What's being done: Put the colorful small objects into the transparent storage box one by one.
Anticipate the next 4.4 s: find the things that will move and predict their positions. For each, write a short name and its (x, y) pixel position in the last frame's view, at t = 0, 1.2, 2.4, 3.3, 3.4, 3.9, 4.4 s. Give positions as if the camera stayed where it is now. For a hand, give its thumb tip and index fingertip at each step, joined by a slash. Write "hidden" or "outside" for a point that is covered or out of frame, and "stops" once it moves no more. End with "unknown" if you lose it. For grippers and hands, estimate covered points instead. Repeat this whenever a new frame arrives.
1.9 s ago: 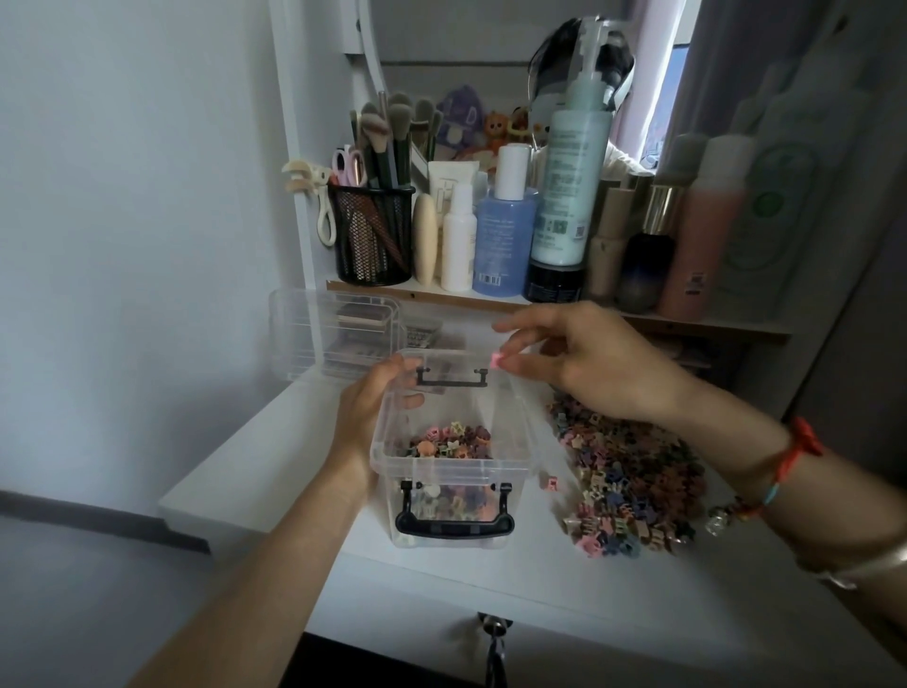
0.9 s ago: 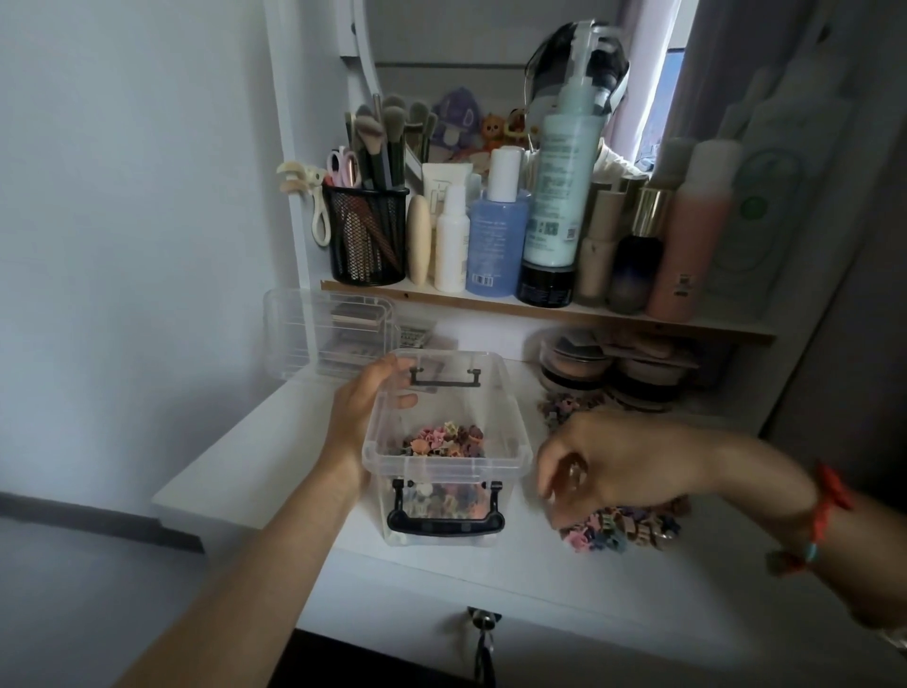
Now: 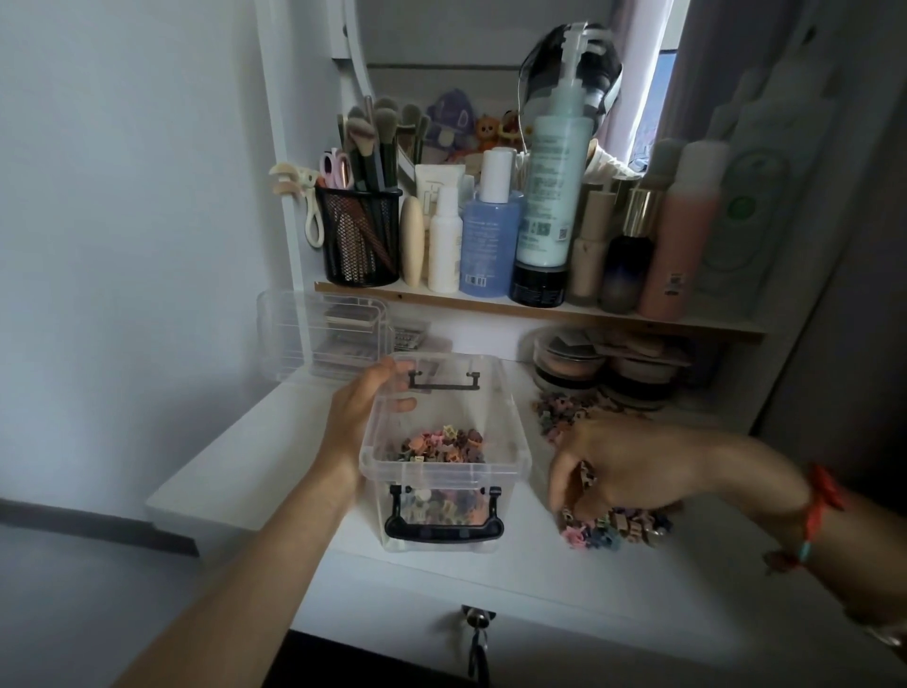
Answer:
left hand: (397, 351)/(411, 367) (401, 355)/(413, 368) (418, 349)/(435, 359) (407, 348)/(429, 360) stops
right hand: (560, 513)/(533, 511) (540, 418)/(545, 435) (542, 381)/(532, 380) (541, 418)/(540, 421) (538, 431)/(542, 431) (512, 351)/(508, 353) (544, 421)/(527, 421)

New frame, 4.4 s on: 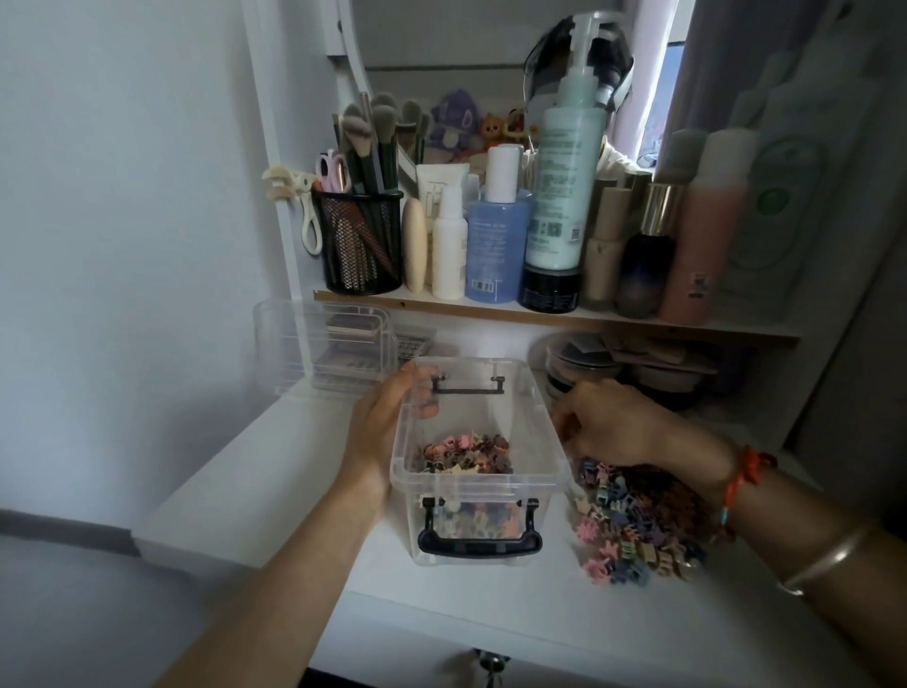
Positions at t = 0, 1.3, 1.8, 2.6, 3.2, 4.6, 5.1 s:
right hand: (559, 436)/(540, 436) (496, 351)/(481, 349) (549, 407)/(535, 408) (556, 411)/(537, 416) (550, 389)/(541, 391) (548, 421)/(536, 425) (543, 400)/(533, 403)

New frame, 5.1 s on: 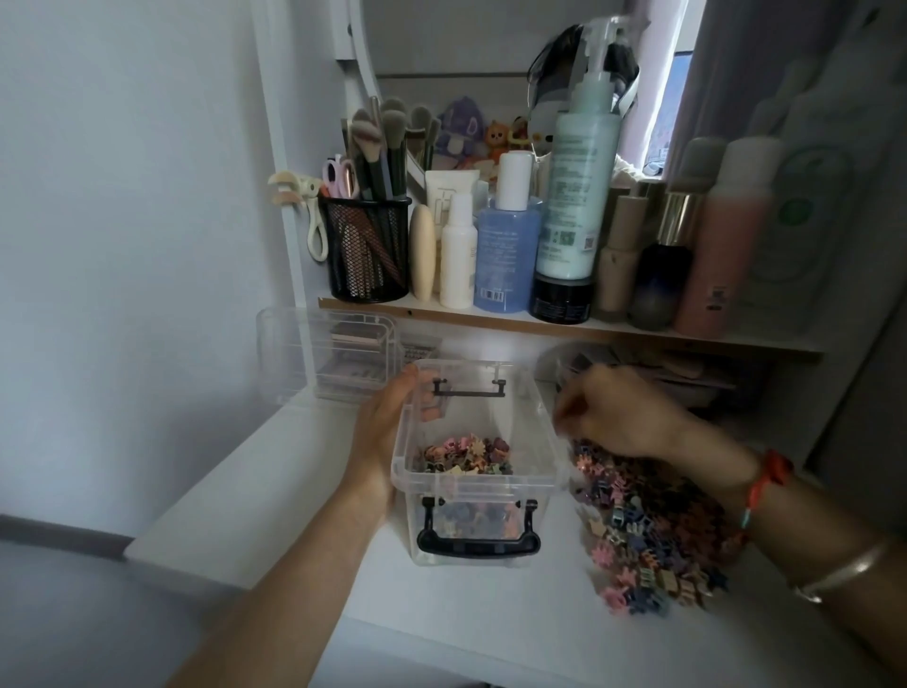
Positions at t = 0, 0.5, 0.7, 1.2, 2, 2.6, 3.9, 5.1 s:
right hand: (555, 415)/(543, 417) (569, 430)/(563, 430) (574, 421)/(562, 429) (574, 430)/(558, 433) (577, 441)/(568, 443) (578, 451)/(567, 450) (562, 489)/(553, 487) (584, 459)/(560, 460)

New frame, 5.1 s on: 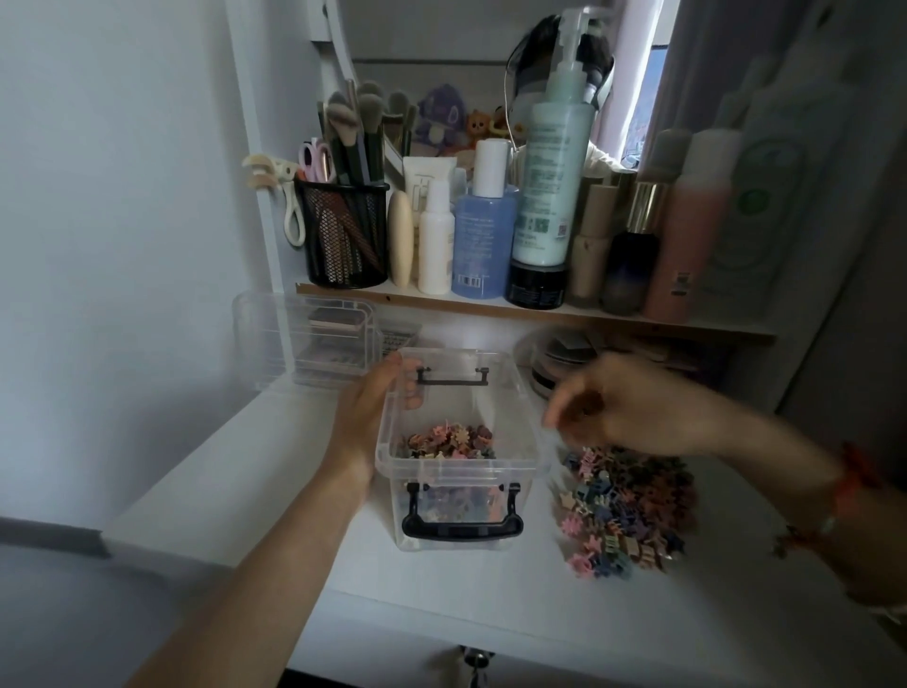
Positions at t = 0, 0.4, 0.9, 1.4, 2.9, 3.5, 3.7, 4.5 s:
right hand: (556, 437)/(533, 437) (558, 466)/(545, 473) (527, 427)/(519, 423) (544, 481)/(539, 476) (553, 489)/(566, 510) (546, 526)/(543, 526) (537, 459)/(523, 463) (560, 539)/(556, 538)

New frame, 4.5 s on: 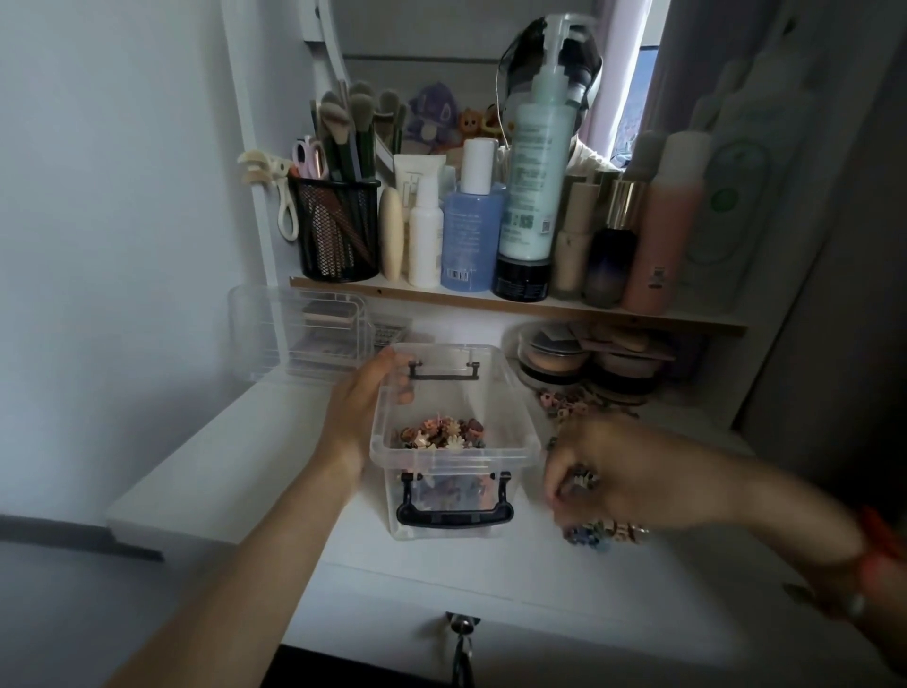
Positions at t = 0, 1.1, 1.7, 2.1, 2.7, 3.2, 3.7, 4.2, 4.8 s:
rose pink mini hair clip: hidden (566, 448) (566, 448) (566, 448) (548, 405) hidden hidden hidden hidden
right hand: (540, 514)/(536, 514) (530, 371)/(517, 361) (522, 380)/(517, 381) (565, 428)/(553, 435) (548, 399)/(537, 404) (536, 429)/(535, 434) (523, 364)/(515, 363) (553, 449)/(539, 452) (543, 429)/(548, 425)

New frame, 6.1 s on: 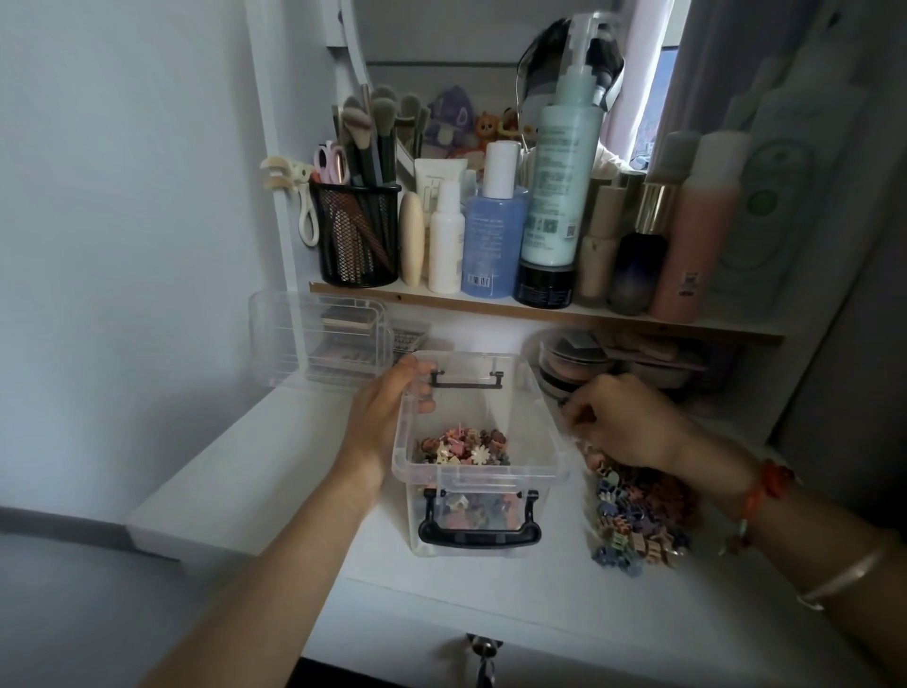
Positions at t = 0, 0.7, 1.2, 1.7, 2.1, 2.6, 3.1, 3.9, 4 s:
left hand: (412, 354)/(437, 367) (464, 341)/(457, 348) (445, 339)/(451, 352) (431, 344)/(450, 354) (429, 345)/(449, 355) (428, 344)/(449, 355) (430, 347)/(449, 356) (437, 343)/(452, 357) (440, 344)/(454, 356)
right hand: (576, 425)/(563, 435) (568, 404)/(552, 405) (564, 408)/(561, 412) (573, 395)/(557, 407) (577, 402)/(560, 412) (557, 411)/(552, 416) (567, 377)/(552, 377) (541, 335)/(541, 322) (545, 348)/(544, 339)

